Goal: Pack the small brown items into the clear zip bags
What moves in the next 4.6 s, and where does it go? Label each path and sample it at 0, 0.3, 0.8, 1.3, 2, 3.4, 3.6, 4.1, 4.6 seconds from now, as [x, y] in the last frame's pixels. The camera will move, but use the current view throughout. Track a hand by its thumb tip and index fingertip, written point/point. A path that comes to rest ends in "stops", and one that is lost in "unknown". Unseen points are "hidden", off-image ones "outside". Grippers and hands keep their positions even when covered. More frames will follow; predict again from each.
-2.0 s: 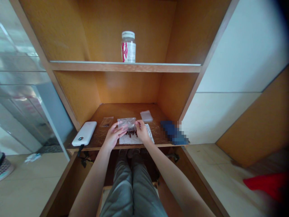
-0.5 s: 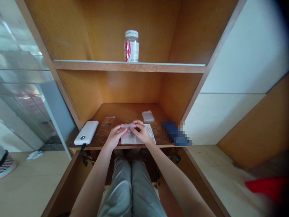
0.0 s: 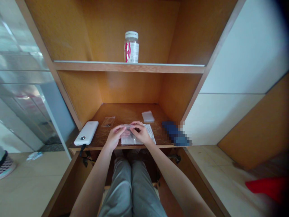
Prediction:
small clear zip bag: [128, 134] [128, 135] [128, 135] [129, 140] [128, 136] [125, 130] [125, 129] [127, 128] [146, 110]
left hand: [126, 129]/[127, 127] [126, 129]/[127, 127] [126, 130]/[128, 128] [129, 131]/[129, 131] [127, 130]/[127, 129] [120, 125]/[123, 124] [120, 125]/[123, 123] [121, 127]/[122, 125] [122, 127]/[124, 126]
right hand: [131, 129]/[130, 129] [132, 129]/[130, 129] [131, 129]/[130, 129] [130, 131]/[129, 131] [131, 129]/[129, 129] [134, 126]/[133, 128] [132, 128]/[130, 130] [134, 128]/[132, 126] [147, 110]/[149, 108]

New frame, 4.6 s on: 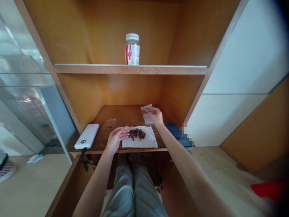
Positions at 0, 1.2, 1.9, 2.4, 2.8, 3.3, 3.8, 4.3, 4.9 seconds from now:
small clear zip bag: [147, 112] [147, 118] stops
small clear zip bag: [109, 124] [109, 124] [109, 124] [110, 124] [117, 125] [117, 130] stops
left hand: [124, 130]/[126, 129] [124, 130]/[126, 130] [118, 127]/[118, 125] [113, 130]/[114, 125] [114, 122]/[113, 122] [117, 129]/[114, 126] [117, 132]/[115, 127] [117, 132]/[113, 126] [118, 132]/[119, 130]
right hand: [148, 112]/[150, 110] [149, 119]/[151, 116] [150, 119]/[149, 119] [151, 118]/[150, 116] [152, 118]/[150, 114] [154, 118]/[151, 113] [146, 117]/[142, 114] [124, 127]/[123, 129] [123, 126]/[123, 127]

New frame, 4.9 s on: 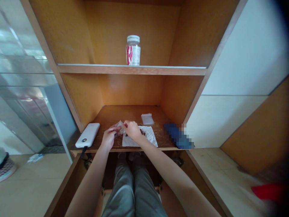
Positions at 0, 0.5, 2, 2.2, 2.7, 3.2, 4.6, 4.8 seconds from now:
left hand: [119, 131]/[119, 129] [120, 128]/[120, 129] [119, 129]/[118, 132] [119, 130]/[118, 131] [116, 127]/[114, 125] [123, 131]/[122, 124] [119, 128]/[118, 125] [120, 129]/[119, 125]
right hand: [123, 125]/[124, 127] [122, 128]/[122, 130] [123, 124]/[124, 123] [123, 126]/[121, 126] [123, 125]/[121, 125] [125, 120]/[124, 123] [148, 119]/[144, 119] [147, 121]/[143, 121]

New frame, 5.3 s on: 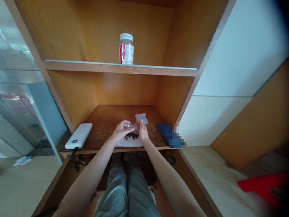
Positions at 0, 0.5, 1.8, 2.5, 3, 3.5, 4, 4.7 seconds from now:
small clear zip bag: [132, 127] [133, 127] [126, 123] [130, 124] [131, 128] [133, 125] [130, 126] [127, 124]
left hand: [134, 129]/[131, 124] [135, 129]/[133, 123] [122, 131]/[121, 124] [130, 130]/[129, 119] [133, 130]/[131, 122] [137, 129]/[135, 121] [131, 128]/[129, 120] [124, 131]/[120, 122]
right hand: [142, 121]/[135, 122] [142, 121]/[134, 122] [135, 125]/[133, 125] [138, 126]/[136, 130] [139, 125]/[137, 129] [141, 124]/[137, 125] [138, 124]/[135, 126] [137, 124]/[135, 126]

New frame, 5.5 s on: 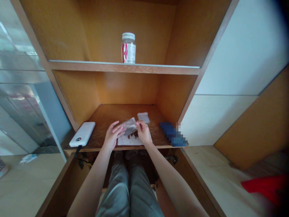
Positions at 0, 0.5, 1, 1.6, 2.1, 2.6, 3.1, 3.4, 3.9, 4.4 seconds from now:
small clear zip bag: [128, 127] [126, 124] [127, 128] [126, 134] [126, 135] [126, 135] [126, 135] [126, 135] [126, 136] [127, 140]
left hand: [122, 128]/[120, 122] [124, 129]/[126, 128] [126, 130]/[127, 127] [126, 131]/[127, 130] [125, 130]/[126, 130] [124, 129]/[125, 128] [124, 129]/[125, 129] [123, 129]/[125, 128] [125, 130]/[125, 129] [128, 132]/[127, 131]
right hand: [138, 124]/[136, 125] [138, 124]/[136, 123] [134, 127]/[132, 128] [130, 131]/[130, 133] [130, 130]/[129, 130] [131, 128]/[129, 128] [131, 128]/[129, 129] [132, 127]/[129, 128] [130, 130]/[128, 130] [129, 132]/[128, 132]

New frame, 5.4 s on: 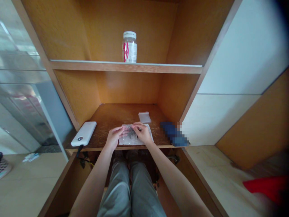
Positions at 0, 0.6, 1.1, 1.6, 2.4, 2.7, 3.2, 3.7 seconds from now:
small clear zip bag: [129, 134] [128, 129] [142, 115] [144, 115] stops
left hand: [125, 128]/[127, 127] [122, 126]/[123, 125] [122, 127]/[122, 124] [122, 127]/[124, 126] [119, 117]/[120, 118] [116, 117]/[117, 120] [116, 126]/[117, 126] [117, 128]/[119, 128]
right hand: [134, 127]/[131, 127] [137, 126]/[134, 128] [147, 116]/[145, 115] [146, 117]/[147, 114] [150, 119]/[148, 116] [148, 121]/[147, 116] [150, 124]/[150, 119] [149, 126]/[148, 122]

